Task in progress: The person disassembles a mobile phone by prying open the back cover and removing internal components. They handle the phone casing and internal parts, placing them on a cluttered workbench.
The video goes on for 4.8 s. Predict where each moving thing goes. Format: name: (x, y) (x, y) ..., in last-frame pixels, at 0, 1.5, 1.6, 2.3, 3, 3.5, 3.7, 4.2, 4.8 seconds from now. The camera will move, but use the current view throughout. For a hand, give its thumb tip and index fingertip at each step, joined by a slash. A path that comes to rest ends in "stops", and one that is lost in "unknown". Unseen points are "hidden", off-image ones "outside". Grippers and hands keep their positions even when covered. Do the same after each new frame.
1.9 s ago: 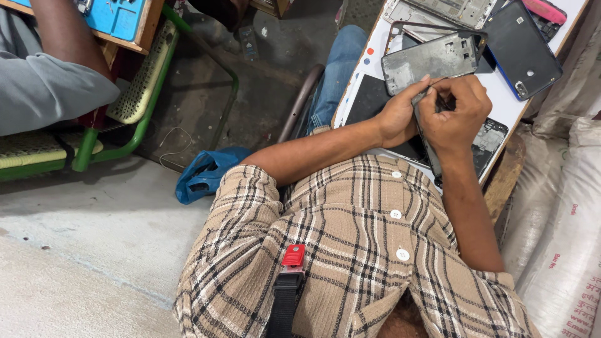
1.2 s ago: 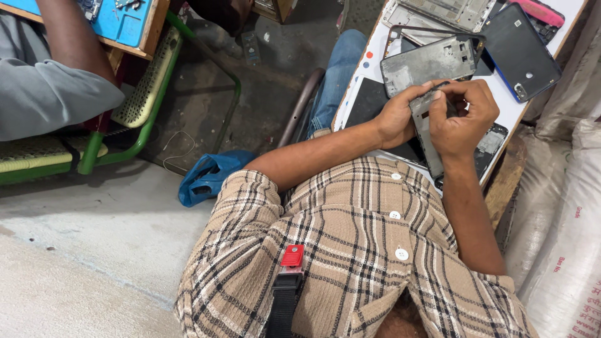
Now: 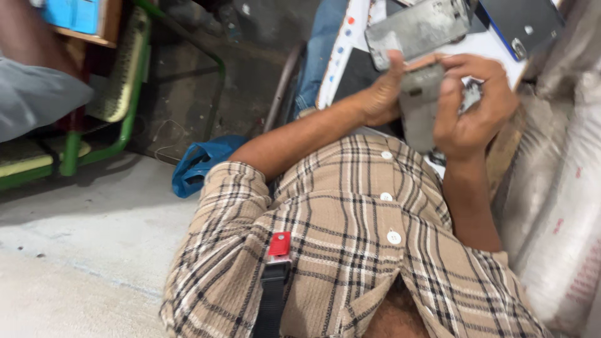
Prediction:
grey metal-backed phone display frame: (424, 109) (433, 101) (434, 101) (424, 107) (423, 108) (419, 104) (422, 106) stops
left hand: (385, 58)/(451, 58) (402, 58)/(403, 53) (405, 77)/(402, 74) outside/(347, 320) outside/(354, 306) (418, 218)/(441, 205) (419, 148)/(421, 129) (399, 101)/(393, 86) (397, 93)/(394, 66)
right hand: (446, 74)/(452, 72) (460, 96)/(467, 94) (458, 97)/(466, 93) (450, 100)/(455, 96) (447, 102)/(451, 100) stops

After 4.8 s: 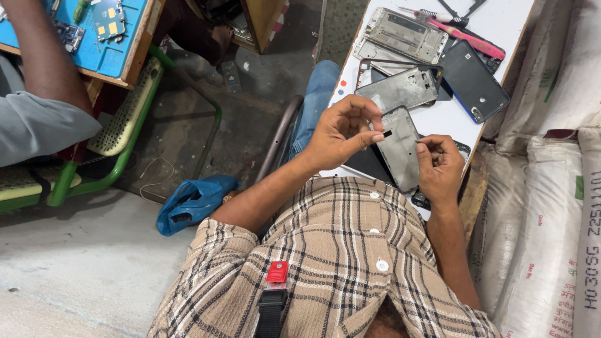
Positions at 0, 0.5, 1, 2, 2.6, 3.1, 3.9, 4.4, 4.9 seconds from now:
grey metal-backed phone display frame: (402, 149) (403, 148) (405, 150) (406, 148) (406, 147) (414, 157) (421, 166) (417, 166) (410, 170)
left hand: (378, 137)/(375, 115) (361, 108)/(350, 89) (361, 109)/(349, 99) (361, 109)/(355, 90) (361, 109)/(356, 95) (358, 87)/(403, 77) (399, 163)/(424, 117) (396, 165)/(420, 120) (386, 177)/(412, 125)
right hand: (419, 144)/(422, 143) (423, 143)/(426, 141) (426, 144)/(429, 140) (426, 142)/(430, 139) (427, 142)/(430, 139) (435, 151)/(439, 148) (439, 155)/(440, 152) (436, 157)/(437, 153) (428, 159)/(430, 156)

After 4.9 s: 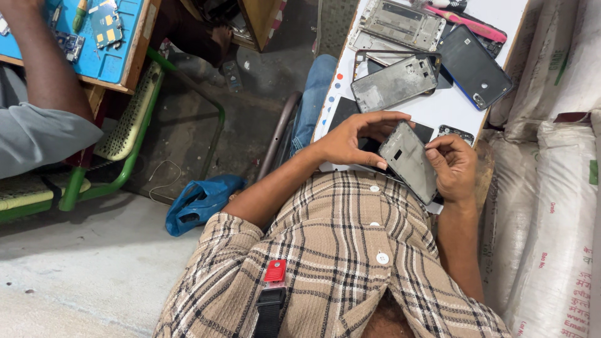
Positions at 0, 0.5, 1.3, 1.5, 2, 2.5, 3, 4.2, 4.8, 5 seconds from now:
right hand: (429, 150)/(431, 147) (427, 146)/(431, 143) (433, 144)/(437, 142) (431, 144)/(433, 142) (419, 138)/(421, 134) (407, 133)/(410, 128) (409, 135)/(412, 132) (409, 132)/(413, 131) (400, 141)/(405, 139) (400, 140)/(403, 138)

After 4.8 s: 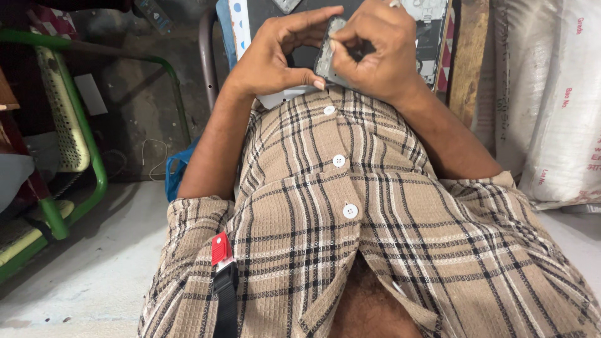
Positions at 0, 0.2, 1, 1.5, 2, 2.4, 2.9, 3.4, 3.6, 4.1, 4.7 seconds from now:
left hand: (323, 93)/(333, 12) (323, 92)/(332, 13) (317, 85)/(323, 25) (317, 84)/(320, 25) stops
right hand: (338, 42)/(342, 37) (337, 41)/(340, 37) (324, 68)/(328, 63) (322, 73)/(326, 66) (319, 63)/(326, 58) (325, 65)/(328, 60) (324, 73)/(328, 70) (319, 68)/(323, 64) (319, 66)/(323, 62) (333, 53)/(331, 49) (328, 62)/(328, 57)

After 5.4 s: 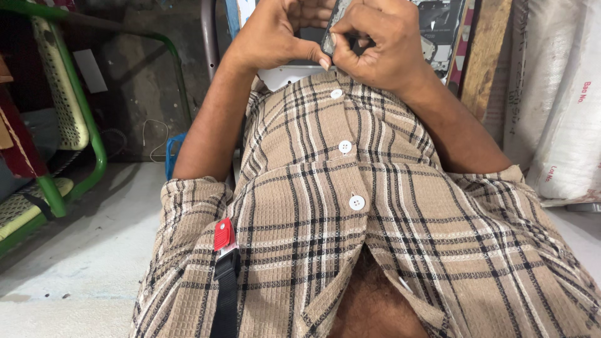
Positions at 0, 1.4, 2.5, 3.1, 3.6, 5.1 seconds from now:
grey metal-backed phone display frame: (359, 42) (347, 65) (355, 64) (360, 66) stops
left hand: (327, 64)/(334, 5) (319, 79)/(338, 1) (322, 80)/outside stops
right hand: (339, 36)/(343, 33) (317, 66)/(320, 59) (326, 57)/(327, 52) (331, 59)/(332, 51) (332, 48)/(334, 43) (335, 45)/(337, 37)

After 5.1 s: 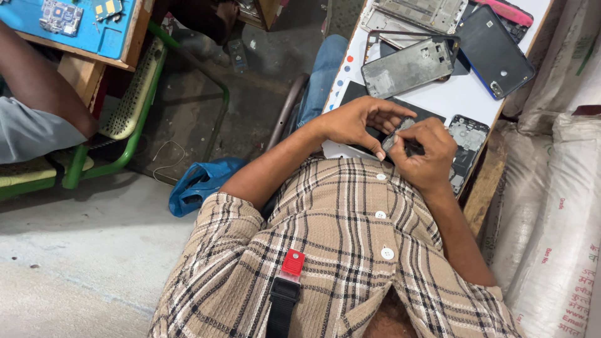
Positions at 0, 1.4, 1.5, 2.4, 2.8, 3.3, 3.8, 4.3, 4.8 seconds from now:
right hand: (399, 138)/(403, 134) (416, 121)/(422, 120) (416, 121)/(422, 121) (411, 128)/(416, 126) (409, 129)/(413, 126) (417, 118)/(422, 117) (420, 117)/(425, 114) (426, 122)/(425, 113) (430, 124)/(426, 110)

